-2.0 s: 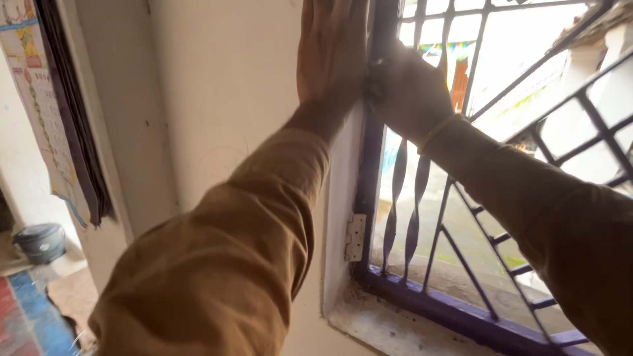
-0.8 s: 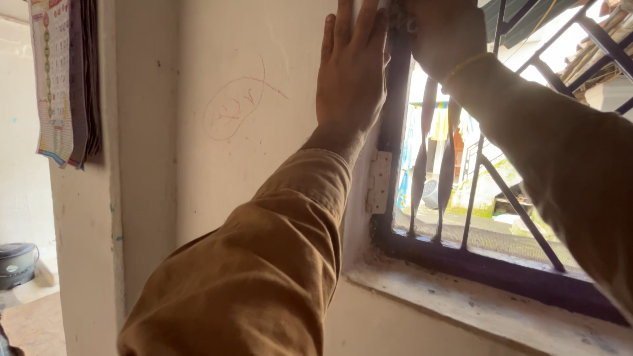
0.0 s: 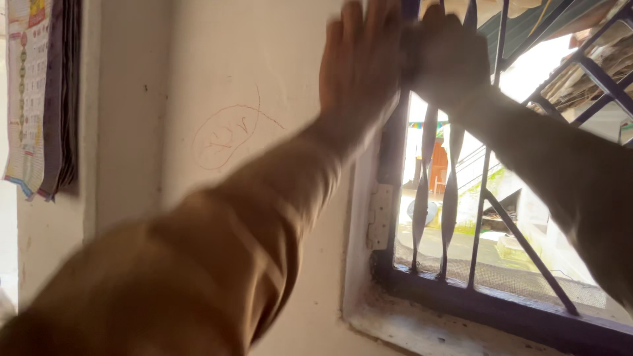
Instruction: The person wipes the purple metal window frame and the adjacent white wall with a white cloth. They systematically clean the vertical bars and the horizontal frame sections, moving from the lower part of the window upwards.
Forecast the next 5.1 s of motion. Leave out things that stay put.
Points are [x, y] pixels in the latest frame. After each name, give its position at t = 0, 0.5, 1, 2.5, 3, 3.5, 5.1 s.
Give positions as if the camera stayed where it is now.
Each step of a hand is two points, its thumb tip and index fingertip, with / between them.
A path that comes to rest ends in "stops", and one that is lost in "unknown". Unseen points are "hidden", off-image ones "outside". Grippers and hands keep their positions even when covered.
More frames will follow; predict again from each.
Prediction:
white cloth: [409, 54] [391, 99] outside hidden [403, 26] [401, 127] [413, 163]
left hand: [379, 63]/[386, 23] [382, 32]/outside [378, 28]/outside [374, 17]/outside [391, 31]/[382, 14] unknown
right hand: [397, 51]/[404, 38] [393, 99]/[398, 84] outside [393, 50]/[402, 49] [405, 27]/[411, 27] [402, 126]/[402, 120] [431, 183]/[416, 157]

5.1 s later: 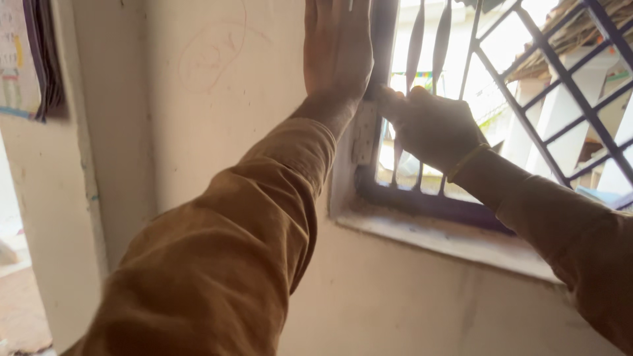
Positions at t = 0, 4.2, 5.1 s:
white cloth: [386, 104] [398, 163] [459, 96]
left hand: [352, 27]/outside [390, 51]/[381, 17] [390, 80]/[380, 31]
right hand: [400, 122]/[389, 99] [410, 168]/[411, 161] [444, 106]/[447, 78]

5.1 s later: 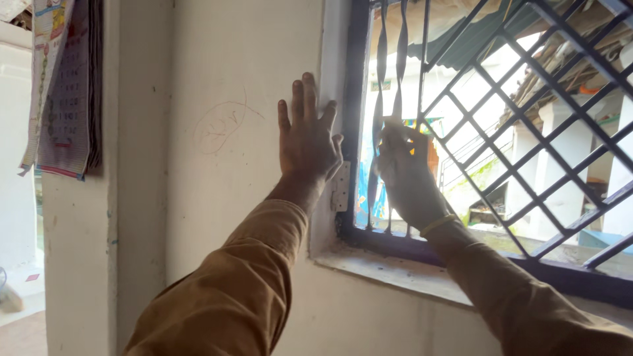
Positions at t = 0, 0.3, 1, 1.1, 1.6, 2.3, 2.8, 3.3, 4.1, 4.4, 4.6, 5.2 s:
white cloth: [393, 148] [379, 168] [348, 219] [351, 204] [364, 229] [377, 227] [365, 230] [434, 237] [417, 235] [425, 237] [364, 224] [380, 229]
left hand: [340, 136]/[330, 101] [326, 134]/[327, 116] [358, 166]/[362, 150] [353, 164]/[347, 163] [342, 156]/[352, 156] [350, 159]/[353, 157] [347, 154]/[355, 156] [351, 151]/[352, 155] [353, 140]/[359, 143] stops
right hand: [383, 156]/[381, 135] [376, 169]/[371, 163] [353, 216]/[351, 197] [350, 216]/[355, 211] [369, 222]/[366, 218] [379, 228]/[372, 219] [373, 227]/[347, 221] [438, 236]/[432, 231] [416, 229]/[413, 231] [425, 233]/[426, 237] [368, 219]/[365, 221] [383, 225]/[385, 231]

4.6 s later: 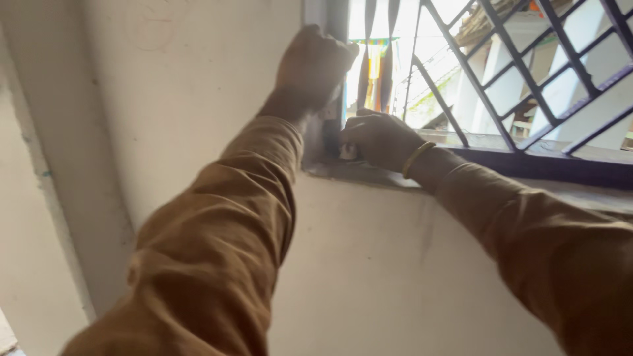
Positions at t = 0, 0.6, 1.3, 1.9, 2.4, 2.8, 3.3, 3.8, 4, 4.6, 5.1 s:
white cloth: [349, 151] [365, 156] [389, 164] [357, 163] [348, 153] [370, 162] [367, 162] [357, 155] [377, 167] [364, 159] [361, 161]
left hand: [336, 56]/[339, 65] [339, 59]/[339, 66] [335, 64]/[339, 71] [334, 68]/[337, 77] [334, 65]/[339, 76] [329, 69]/[337, 77] [327, 65]/[334, 76] [331, 62]/[337, 72] stops
right hand: [353, 145]/[350, 148] [368, 151]/[370, 156] [388, 160]/[390, 162] [363, 155]/[353, 155] [355, 150]/[334, 136] [369, 152]/[359, 151] [376, 158]/[377, 159] [352, 149]/[347, 147] [359, 147]/[359, 144] [358, 153]/[368, 151] [352, 138]/[364, 141]

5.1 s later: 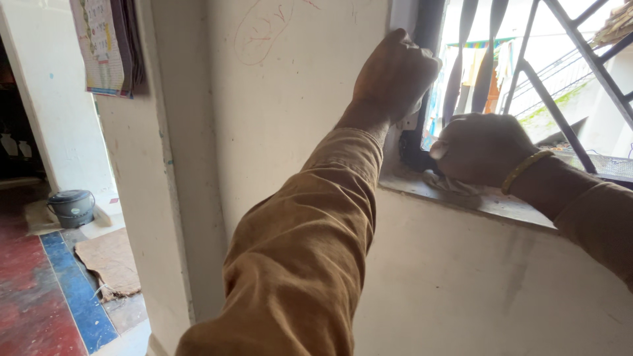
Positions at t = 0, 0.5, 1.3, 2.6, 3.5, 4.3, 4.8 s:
white cloth: [445, 176] [434, 162] [442, 152] [435, 139] outside outside outside
left hand: [424, 65]/[422, 77] [415, 68]/[422, 78] [421, 72]/[429, 71] [428, 77]/[443, 54] outside outside outside
right hand: [438, 151]/[452, 155] [434, 150]/[434, 151] [442, 124]/[438, 128] [448, 118]/[438, 105] outside unknown

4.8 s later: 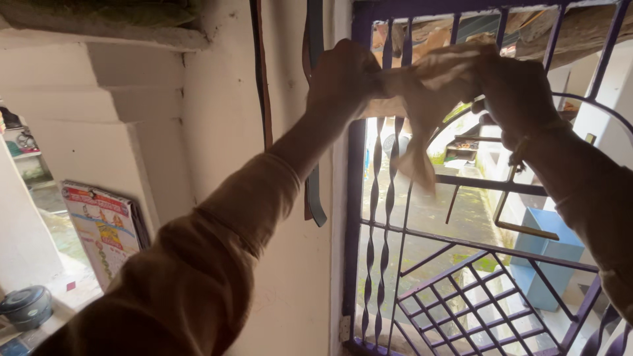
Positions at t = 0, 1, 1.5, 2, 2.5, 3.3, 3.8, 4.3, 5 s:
white cloth: [423, 99] [418, 27] [417, 23] [431, 1] [425, 15] [426, 43] [418, 63] [418, 69] [413, 74]
left hand: [393, 87]/[377, 80] [415, 6]/[434, 17] [397, 15]/[421, 51] outside/[445, 1] [411, 34]/[410, 15] [409, 35]/[406, 32] [407, 39]/[405, 35] [408, 40]/[405, 40] [418, 41]/[416, 45]
right hand: [471, 65]/[462, 75] [406, 38]/outside [421, 10]/outside [398, 52]/outside [432, 19]/[431, 2] [422, 31]/[409, 40] [417, 41]/[409, 61] [431, 37]/[417, 47] [416, 37]/[411, 63]

